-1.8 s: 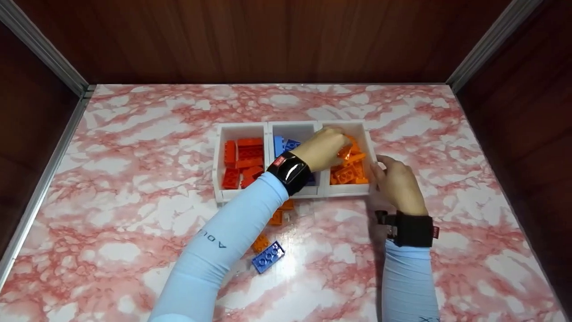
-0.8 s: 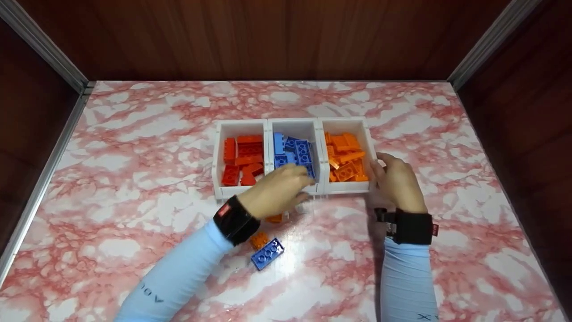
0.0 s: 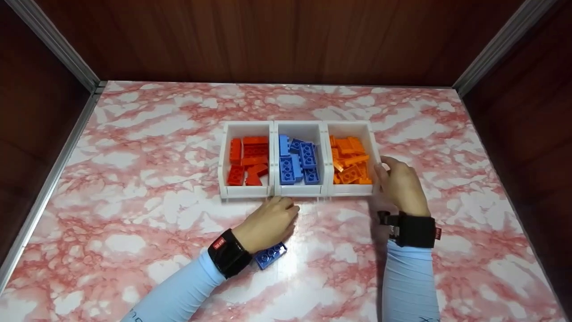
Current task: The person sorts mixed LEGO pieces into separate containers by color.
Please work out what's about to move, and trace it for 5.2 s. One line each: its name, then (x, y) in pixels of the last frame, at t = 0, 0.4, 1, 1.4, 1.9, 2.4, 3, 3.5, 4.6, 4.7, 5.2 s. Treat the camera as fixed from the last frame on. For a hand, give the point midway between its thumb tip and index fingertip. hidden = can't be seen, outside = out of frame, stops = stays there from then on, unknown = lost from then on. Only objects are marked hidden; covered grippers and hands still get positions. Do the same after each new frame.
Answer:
long orange LEGO brick: hidden hidden (280, 218) (277, 216) (289, 199) (347, 146) stops
small square orange LEGO brick: (281, 227) (282, 233) (281, 233) (281, 233) (281, 233) (281, 233) (281, 233) (281, 233) (284, 234) (285, 232) (326, 190)
left hand: (300, 215) (291, 219) (277, 215) (279, 213) (295, 203) (341, 149) (339, 149) (296, 216) (292, 234) (294, 231) (336, 193)

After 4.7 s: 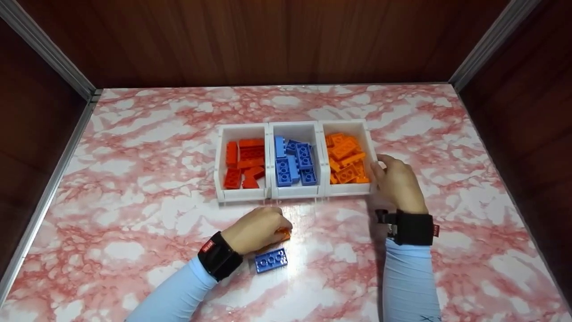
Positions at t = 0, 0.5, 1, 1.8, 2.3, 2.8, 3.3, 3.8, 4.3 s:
small square orange LEGO brick: (283, 234) (323, 191) (345, 137) (342, 132) stops
small square orange LEGO brick: (262, 243) (262, 243) (262, 243) (262, 243) (262, 243) (261, 245) (270, 231) (333, 158) hidden
left hand: (292, 233) (333, 193) (353, 138) (321, 181) (269, 234) (267, 242) (276, 229) (334, 160) (346, 153)

